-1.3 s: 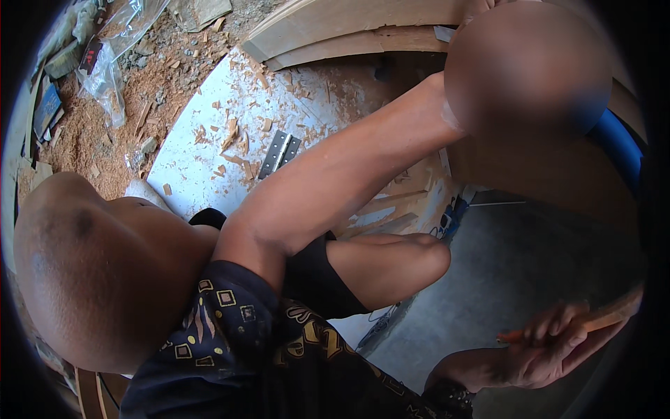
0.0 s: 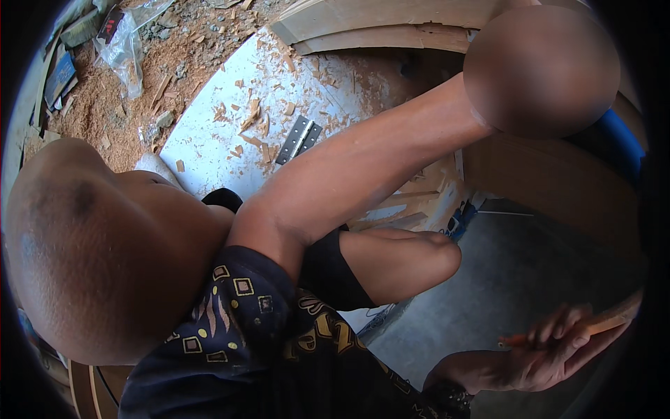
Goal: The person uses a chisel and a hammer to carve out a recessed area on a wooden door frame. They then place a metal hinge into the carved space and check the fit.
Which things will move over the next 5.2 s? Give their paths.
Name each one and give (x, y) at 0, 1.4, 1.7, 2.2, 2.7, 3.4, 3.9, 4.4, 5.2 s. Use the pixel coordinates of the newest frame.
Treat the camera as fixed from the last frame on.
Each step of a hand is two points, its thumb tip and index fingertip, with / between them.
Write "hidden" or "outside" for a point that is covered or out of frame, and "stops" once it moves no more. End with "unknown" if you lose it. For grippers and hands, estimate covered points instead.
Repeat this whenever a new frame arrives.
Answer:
blue-handled chisel: (616, 132) (614, 141) (611, 152) (624, 160) (620, 156) (608, 138) (602, 141) (600, 134) (606, 152)
claw hammer with orange wooden handle: (591, 326) (591, 321) (592, 332) (590, 333) (587, 321) (592, 333) (587, 317) (588, 312) (586, 338)
left hand: (595, 82)/(584, 80) (578, 74)/(572, 69) (597, 92)/(591, 92) (597, 88)/(587, 82) (586, 83)/(580, 78) (576, 68)/(577, 69) (574, 73)/(573, 68) (564, 62)/(565, 60) (575, 93)/(576, 93)

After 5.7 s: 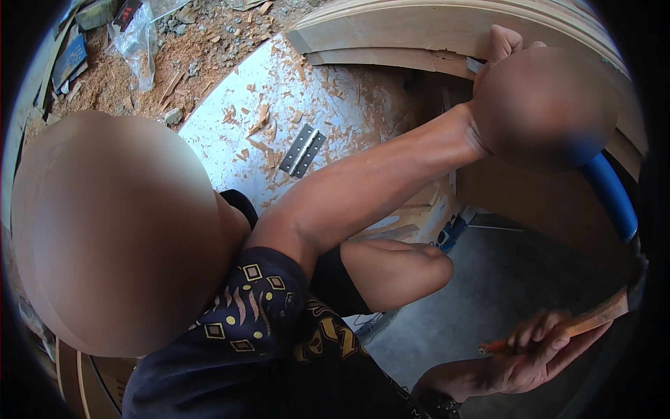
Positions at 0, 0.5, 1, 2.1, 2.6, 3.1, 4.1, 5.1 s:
blue-handled chisel: (598, 174) (591, 157) (580, 156) (576, 155) (569, 155) (570, 150) (567, 145) (554, 137)
claw hammer with orange wooden handle: (578, 325) (579, 326) (576, 329) (570, 335) (569, 332) (567, 322) (565, 322) (559, 293)
left hand: (569, 112)/(566, 114) (565, 110)/(560, 110) (556, 110)/(554, 111) (557, 110)/(554, 110) (555, 107)/(551, 112) (548, 103)/(546, 105) (543, 95)/(539, 97) (535, 92)/(528, 93)
right hand: (568, 336)/(604, 319) (571, 330)/(605, 310) (565, 340)/(600, 318) (555, 341)/(596, 320) (557, 338)/(596, 316) (552, 329)/(594, 310) (551, 326)/(592, 299) (551, 315)/(592, 290)

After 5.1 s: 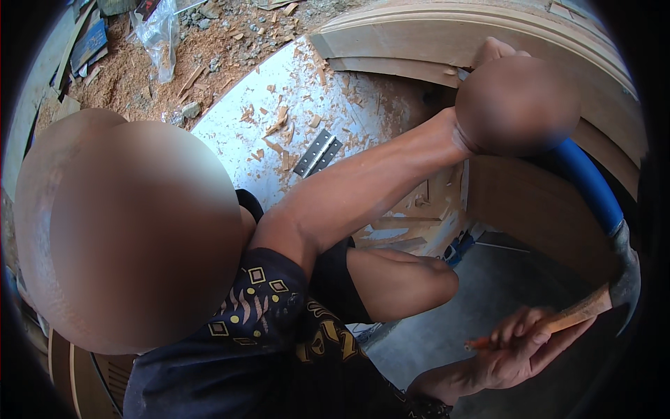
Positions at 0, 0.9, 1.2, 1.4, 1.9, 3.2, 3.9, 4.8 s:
blue-handled chisel: (569, 162) (497, 211) (398, 114) (399, 125) (441, 183) (547, 166) (547, 158) (546, 136)
claw hammer with orange wooden handle: (560, 321) (548, 303) (419, 199) (352, 188) (323, 161) stops
left hand: (554, 115)/(548, 116) (497, 179)/(496, 177) (414, 113)/(411, 110) (427, 139)/(406, 118) (447, 213)/(438, 177) (504, 114)/(514, 124) (497, 118)/(518, 128) (525, 121)/(545, 127)
right hand: (550, 341)/(592, 319) (537, 304)/(555, 279) (401, 197)/(412, 184) (335, 186)/(354, 173) (405, 187)/(401, 175) (567, 218)/(572, 169) (571, 214)/(563, 172) (579, 192)/(565, 133)

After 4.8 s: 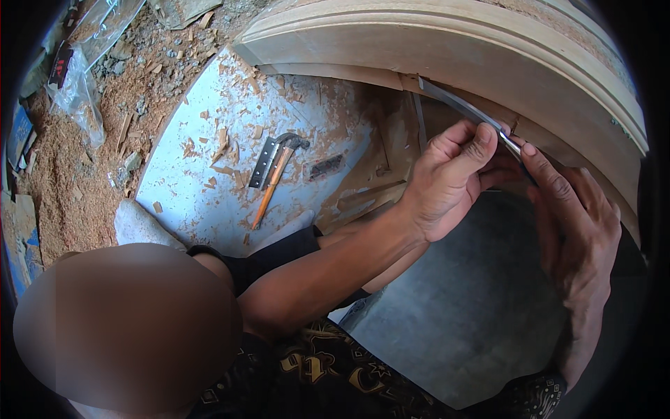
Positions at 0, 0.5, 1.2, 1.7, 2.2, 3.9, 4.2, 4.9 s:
blue-handled chisel: (507, 141) (518, 166) (495, 168) (482, 158) (484, 166) (493, 162) (486, 162) (480, 147)
left hand: (483, 129)/(506, 128) (493, 143)/(506, 140) (472, 135)/(486, 145) (465, 135)/(476, 140) (470, 143)/(479, 148) (470, 125)/(480, 138) (465, 124)/(476, 138) (456, 113)/(470, 127)
right hand: (543, 195)/(529, 143) (541, 218)/(548, 167) (527, 223)/(514, 173) (522, 207)/(508, 160) (522, 225)/(509, 172) (531, 205)/(515, 160) (522, 209)/(510, 164) (520, 193)/(507, 152)

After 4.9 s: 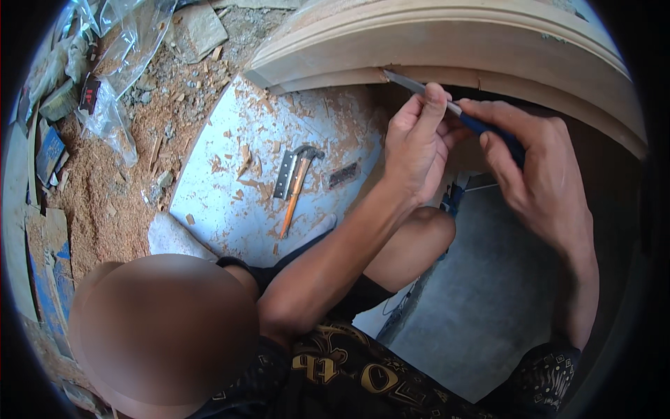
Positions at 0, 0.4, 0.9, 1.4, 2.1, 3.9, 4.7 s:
blue-handled chisel: (455, 109) (470, 138) (456, 187) (373, 165) (350, 175) stops
silver metal hinge: (286, 175) (286, 175) (286, 175) (286, 171) (286, 165) (348, 155) (404, 151)
left hand: (431, 88)/(448, 99) (438, 114)/(454, 125) (398, 84)/(377, 88) (372, 62)/(349, 71) (263, 97)/(261, 93) (455, 119)/(463, 72) (460, 88)/(456, 77)
right hand: (499, 137)/(477, 106) (506, 168)/(485, 133) (455, 220)/(452, 201) (340, 178)/(354, 168) (276, 182)/(286, 156) (385, 138)/(375, 134) (423, 146)/(417, 144)

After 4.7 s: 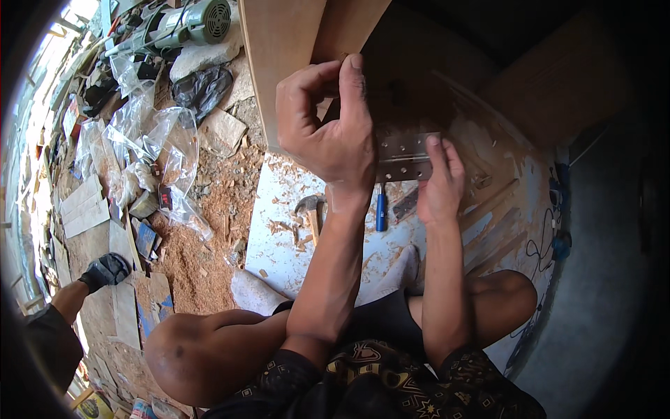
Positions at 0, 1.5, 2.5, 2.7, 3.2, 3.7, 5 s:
silver metal hinge: (403, 157) (362, 83) (364, 87) (367, 91) (361, 96) (364, 102) (362, 91)
left hand: (356, 66)/(340, 63) (326, 107)/(341, 112) (308, 117)/(334, 109) (317, 106)/(346, 114) (314, 110)/(342, 117) (321, 108)/(340, 125) (325, 111)/(333, 122)
right hand: (432, 139)/(428, 141) (329, 59)/(377, 48) (325, 63)/(378, 50) (326, 68)/(380, 49) (333, 69)/(368, 67) (333, 69)/(369, 64) (339, 54)/(376, 53)

